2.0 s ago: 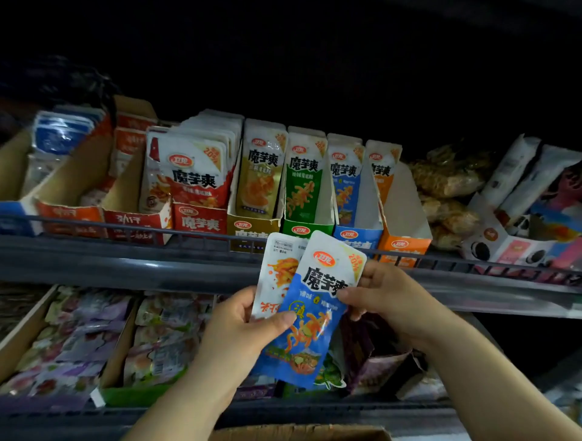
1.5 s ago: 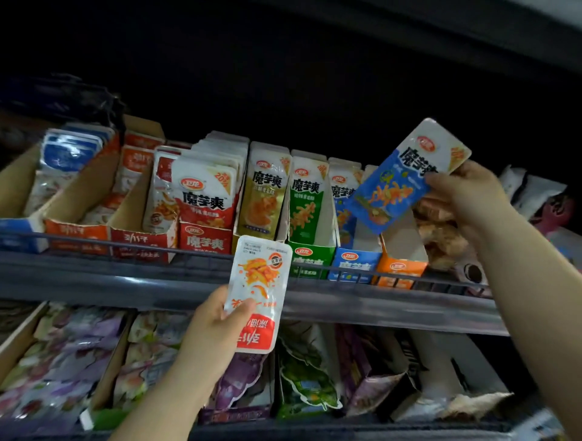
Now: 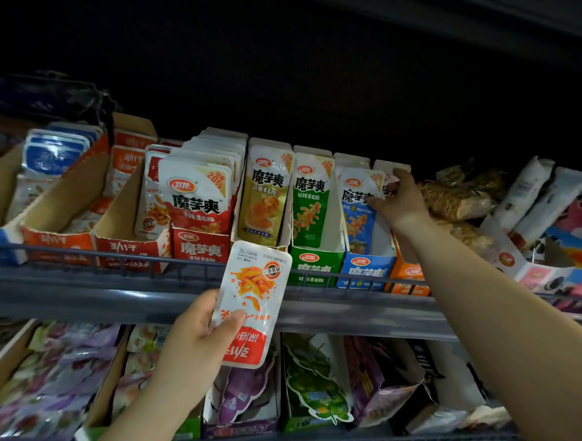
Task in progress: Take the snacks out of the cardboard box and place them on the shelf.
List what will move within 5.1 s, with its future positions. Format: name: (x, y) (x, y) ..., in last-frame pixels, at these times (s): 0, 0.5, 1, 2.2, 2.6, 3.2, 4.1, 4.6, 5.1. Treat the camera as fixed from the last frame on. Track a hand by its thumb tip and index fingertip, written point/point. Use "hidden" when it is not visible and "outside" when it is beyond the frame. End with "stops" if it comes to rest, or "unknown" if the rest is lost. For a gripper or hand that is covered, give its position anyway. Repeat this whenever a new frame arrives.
red and white fish snack packet: (249, 305) (239, 304) (157, 298) (91, 265) (138, 155) (161, 161) (152, 207) stops
left hand: (245, 302)/(245, 296) (225, 306)/(222, 296) (119, 304)/(85, 277) (34, 268)/(26, 250) (104, 282)/(84, 237) (117, 284)/(99, 246) (115, 283)/(87, 240) (123, 309)/(118, 267) outside
right hand: (371, 196)/(392, 170) (286, 210)/(285, 191) (169, 272)/(177, 269) (56, 226)/(41, 227) (123, 118)/(128, 112) (154, 130)/(149, 123) (150, 158)/(154, 153) (135, 126)/(132, 130) (258, 367)/(252, 367)

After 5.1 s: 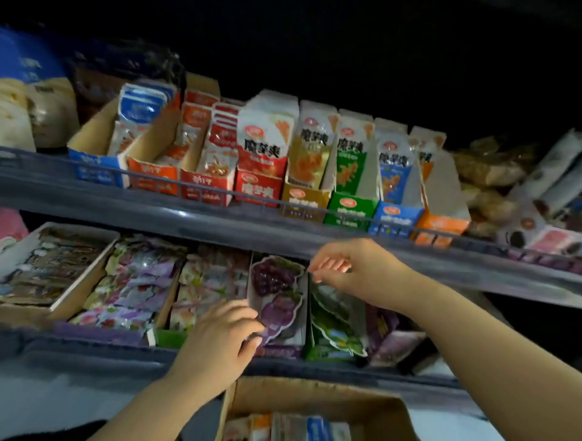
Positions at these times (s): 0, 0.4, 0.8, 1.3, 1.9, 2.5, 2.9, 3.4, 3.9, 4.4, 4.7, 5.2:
gold konjac snack packet: hidden hidden hidden hidden hidden (321, 425) (344, 403) (323, 353) (302, 333) (304, 331) (319, 315) (370, 328)
red and white fish snack packet: hidden hidden hidden hidden hidden (313, 393) (345, 346) (344, 312) (324, 295) (317, 306) (315, 304) (319, 317)
blue and white fish snack packet: (302, 428) (302, 428) (302, 428) (302, 428) (301, 421) (311, 426) (323, 432) (314, 386) (295, 373) (309, 376) (305, 347) (297, 344)
blue and white fish snack packet: hidden hidden hidden hidden hidden hidden (368, 342) (335, 306) (304, 274) (307, 288) (306, 287) (309, 277)
left hand: (262, 349)/(262, 359) (255, 405)/(252, 366) (239, 419)/(225, 377) outside/(216, 402) (235, 431)/(225, 387) (265, 403)/(249, 367) (326, 378)/(319, 363) (328, 350)/(327, 335) (313, 326)/(310, 311) (313, 318)/(313, 311) (331, 329)/(325, 318) (315, 332)/(320, 315)
right hand: (309, 273)/(304, 274) (326, 401)/(319, 408) outside/(307, 436) outside/(292, 430) (317, 437)/(304, 420) (337, 408)/(329, 396) (350, 396)/(351, 396) (338, 347)/(339, 329) (297, 364)/(317, 317) (320, 365)/(315, 324) (326, 328)/(314, 333) (364, 317)/(362, 314)

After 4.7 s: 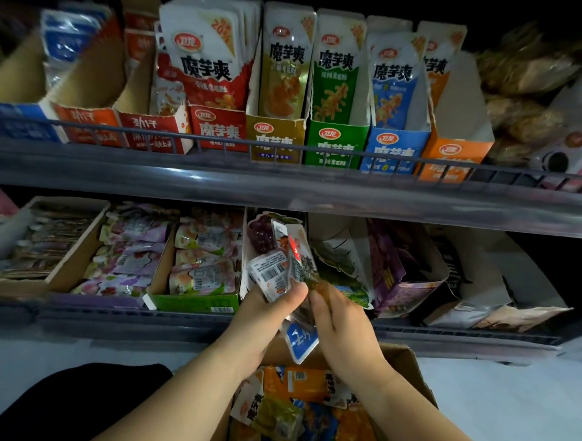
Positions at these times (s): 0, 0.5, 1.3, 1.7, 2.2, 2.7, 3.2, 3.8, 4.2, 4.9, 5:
gold konjac snack packet: (300, 268) (359, 280) (377, 109) (323, 8) (289, 72) (292, 77) (267, 67) stops
red and white fish snack packet: (295, 256) (297, 271) (246, 191) (215, 169) (210, 173) (213, 172) (233, 173) (286, 165) (284, 170) (177, 60) (127, 18)
blue and white fish snack packet: (282, 305) (271, 303) (201, 217) (168, 191) (161, 194) (168, 194) (188, 191) (231, 203) (229, 190) (84, 191) (70, 193)
blue and white fish snack packet: (282, 238) (283, 226) (230, 128) (195, 102) (189, 106) (196, 107) (228, 112) (274, 134) (216, 137) (125, 142) (115, 142)
left hand: (310, 284)/(309, 272) (294, 288)/(298, 269) (230, 202)/(224, 184) (200, 179)/(193, 161) (193, 183)/(183, 167) (197, 180)/(187, 166) (223, 184)/(204, 166) (260, 209)/(241, 182) (238, 216)/(236, 179) (103, 183)/(78, 169) (89, 182)/(61, 172)
right hand: (307, 283)/(298, 289) (353, 267)/(348, 265) (389, 64)/(380, 87) outside (292, 50)/(298, 34) (295, 56)/(329, 6) (246, 148)/(270, 137) (267, 154)/(276, 142) (297, 146)/(281, 138) (180, 13)/outside outside

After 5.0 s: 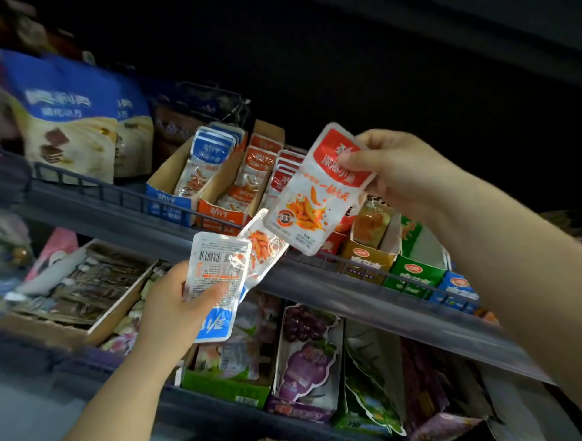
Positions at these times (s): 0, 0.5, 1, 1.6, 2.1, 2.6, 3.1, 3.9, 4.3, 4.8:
red and white fish snack packet: (321, 189) (286, 178) (282, 192) (276, 206) stops
blue and white fish snack packet: (216, 286) (182, 283) (192, 281) (200, 284) (239, 303) (222, 276) (233, 297) (201, 278) (207, 264) (185, 211)
blue and white fish snack packet: (259, 251) (230, 248) (237, 246) (246, 246) (305, 296) (323, 279) (273, 304) (239, 286) (227, 270) (200, 220)
left hand: (226, 277)/(219, 270) (194, 276)/(188, 264) (204, 276)/(194, 263) (211, 274)/(204, 261) (244, 297)/(247, 277) (224, 278)/(232, 268) (237, 315)/(263, 287) (236, 292)/(225, 271) (208, 273)/(212, 245) (170, 213)/(152, 201)
right hand: (332, 160)/(338, 158) (286, 145)/(285, 140) (286, 167)/(281, 164) (272, 140)/(265, 139) (274, 276)/(256, 258) (330, 269)/(337, 269) (270, 302)/(259, 304) (235, 298)/(244, 290) (215, 240)/(210, 203) (204, 191)/(207, 186)

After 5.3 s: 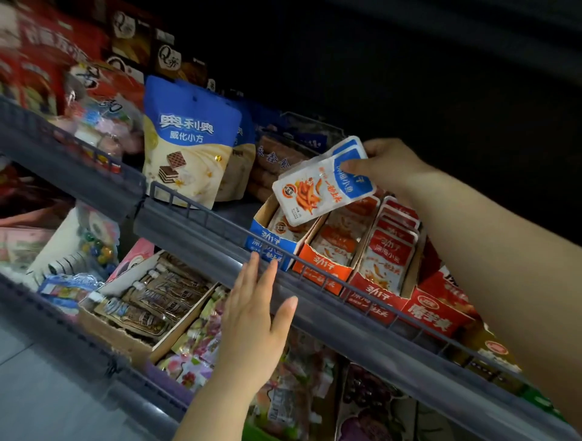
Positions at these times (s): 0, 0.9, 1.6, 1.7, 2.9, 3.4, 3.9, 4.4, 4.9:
blue and white fish snack packet: (318, 175) (294, 202) (299, 195) (307, 184) (307, 184) hidden hidden hidden hidden
blue and white fish snack packet: (326, 185) (295, 207) (295, 207) (293, 209) (293, 209) hidden hidden hidden hidden
left hand: (290, 287)/(268, 243) (294, 292)/(268, 248) (296, 293)/(268, 252) (296, 293)/(268, 252) outside outside outside outside outside
right hand: (338, 162)/(339, 156) (296, 188)/(301, 181) (301, 201)/(312, 154) (303, 204)/(314, 159) outside outside outside outside outside

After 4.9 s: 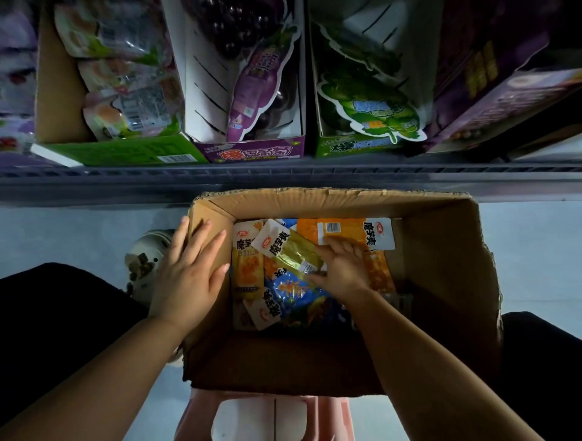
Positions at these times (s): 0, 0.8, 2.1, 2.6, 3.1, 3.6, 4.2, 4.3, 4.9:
gold konjac packet with barcode: (289, 249) (233, 306) stops
orange konjac packet with barcode: (355, 234) (340, 233) (372, 249) hidden hidden hidden hidden hidden hidden
bunch of orange konjac packets: (379, 269) (364, 270) (433, 308) hidden hidden hidden hidden hidden hidden
left hand: (226, 259)/(217, 234) (233, 256)/(219, 231) (252, 247)/(236, 193) (467, 420)/(520, 211) (538, 297)/(550, 142) unknown
right hand: (303, 270)/(314, 240) (355, 233)/(358, 241) (410, 255)/(407, 238) (542, 329)/(522, 299) unknown

